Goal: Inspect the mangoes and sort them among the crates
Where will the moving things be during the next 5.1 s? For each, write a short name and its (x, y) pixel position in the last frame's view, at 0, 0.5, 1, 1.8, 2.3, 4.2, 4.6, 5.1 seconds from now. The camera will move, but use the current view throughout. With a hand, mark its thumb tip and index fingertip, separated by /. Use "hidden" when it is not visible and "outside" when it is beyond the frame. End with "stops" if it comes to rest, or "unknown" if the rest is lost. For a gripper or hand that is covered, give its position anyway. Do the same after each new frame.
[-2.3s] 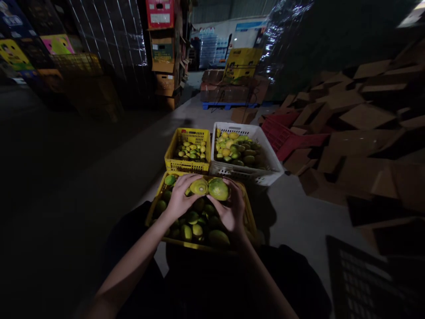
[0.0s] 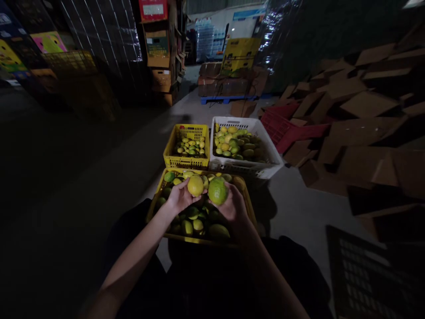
small yellow mango: (195, 185) (192, 186) (187, 194) (190, 200) (188, 190) (186, 193) (188, 204) (189, 192)
large round green mango: (218, 191) (220, 195) (211, 200) (210, 207) (203, 196) (216, 201) (217, 208) (214, 200)
left hand: (190, 178)/(199, 178) (192, 176)/(199, 179) (189, 180)/(189, 185) (192, 181)/(199, 186) (184, 179)/(187, 182) (189, 178)/(191, 183) (199, 191)/(197, 202) (187, 177)/(195, 182)
right hand: (224, 182)/(218, 182) (225, 178)/(212, 187) (216, 184)/(211, 192) (217, 198)/(205, 198) (207, 183)/(198, 188) (218, 185)/(214, 188) (217, 193)/(216, 199) (218, 181)/(211, 186)

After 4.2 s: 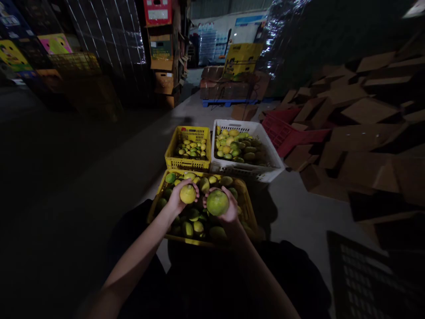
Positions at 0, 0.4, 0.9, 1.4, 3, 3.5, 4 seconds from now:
small yellow mango: (187, 194) (189, 205) (190, 194) (189, 186) hidden hidden hidden
large round green mango: (217, 203) (218, 210) (215, 201) (215, 194) hidden hidden hidden
left hand: (191, 179)/(192, 185) (200, 193)/(198, 203) (188, 178)/(196, 183) (182, 181)/(190, 177) unknown
right hand: (219, 187)/(215, 190) (218, 195)/(218, 201) (220, 183)/(213, 188) (218, 190)/(209, 185) unknown

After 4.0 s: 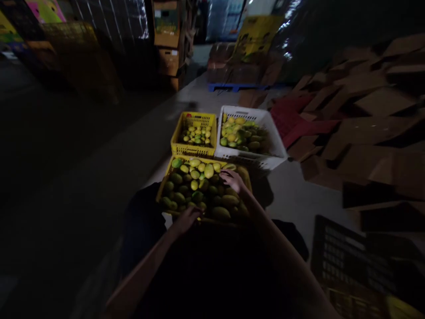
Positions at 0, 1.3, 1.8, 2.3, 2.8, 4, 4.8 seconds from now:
small light green mango: hidden hidden hidden (187, 184) (202, 164) (206, 157) (210, 160)
large yellow-green mango: (221, 214) (221, 214) (221, 214) (221, 214) hidden (231, 161) (233, 160)
right hand: (217, 171)/(218, 172) (217, 212)/(216, 208) (213, 198)/(213, 198) (220, 205)/(219, 203) unknown

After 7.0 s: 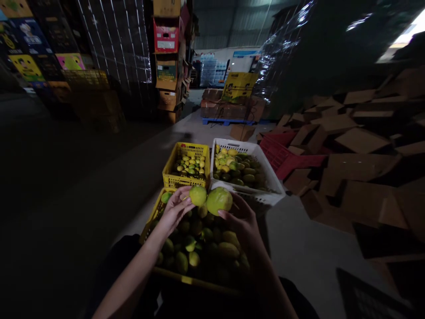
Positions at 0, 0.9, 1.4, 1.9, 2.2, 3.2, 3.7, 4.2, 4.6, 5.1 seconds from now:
small light green mango: (198, 196) (193, 200) (197, 200) (196, 198) (194, 204) hidden hidden hidden hidden hidden
large yellow-green mango: (219, 201) (210, 208) (215, 205) (215, 205) (211, 211) (219, 230) hidden hidden hidden hidden
large yellow mango: hidden hidden hidden hidden hidden hidden (228, 248) (228, 248) (228, 248) (218, 244)
left hand: (193, 197)/(192, 189) (189, 189)/(193, 200) (201, 209)/(197, 190) (199, 207)/(195, 189) (192, 193)/(196, 202) (183, 200)/(182, 200) (192, 213)/(190, 214) (193, 221)/(193, 223) (190, 225)/(189, 226) (189, 226)/(186, 229)
right hand: (217, 210)/(223, 196) (210, 205)/(204, 204) (205, 209)/(218, 195) (206, 209)/(218, 194) (218, 197)/(208, 202) (216, 228)/(214, 217) unknown

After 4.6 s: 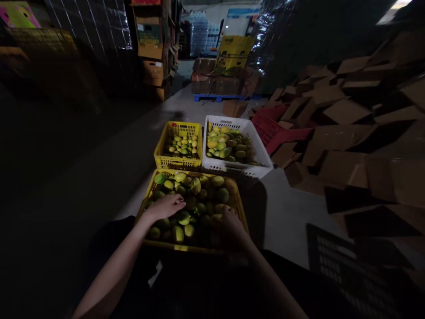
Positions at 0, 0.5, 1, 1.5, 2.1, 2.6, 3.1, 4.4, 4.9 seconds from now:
large yellow mango: (217, 218) (212, 216) (178, 195) (147, 183) (161, 183) (187, 170) (189, 174) hidden (194, 189)
small bright green mango: (184, 218) (184, 218) (184, 218) (185, 217) (202, 174) (212, 177) (210, 180) hidden hidden
left hand: (185, 202)/(184, 203) (184, 203)/(181, 206) (178, 182)/(189, 186) (149, 173)/(166, 175) (171, 172)/(177, 174) (195, 177)/(184, 162) (197, 182)/(186, 166) unknown

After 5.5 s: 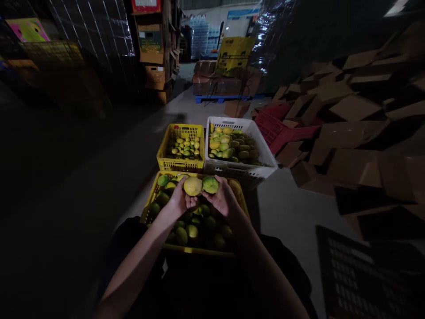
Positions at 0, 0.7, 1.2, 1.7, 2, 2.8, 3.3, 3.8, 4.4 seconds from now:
large yellow mango: (193, 186) (190, 192) (213, 185) (214, 180) (215, 177) (207, 184) (207, 191) (212, 181) (214, 178)
small bright green mango: (211, 184) (197, 179) (187, 175) (194, 177) (193, 175) (190, 181) (191, 184) (193, 180) (193, 177)
left hand: (186, 176)/(200, 182) (184, 179)/(189, 172) (191, 170)/(187, 169) (201, 185)/(195, 168) (194, 182)/(187, 169) (194, 175)/(193, 175) (188, 171)/(196, 192) (201, 188)/(191, 173) (192, 179)/(187, 172)
right hand: (211, 173)/(208, 179) (186, 194)/(191, 176) (204, 187)/(216, 171) (208, 183)/(218, 169) (207, 187)/(219, 172) (202, 185)/(200, 177) (208, 175)/(197, 188) (202, 184)/(214, 177) (211, 185)/(220, 174)

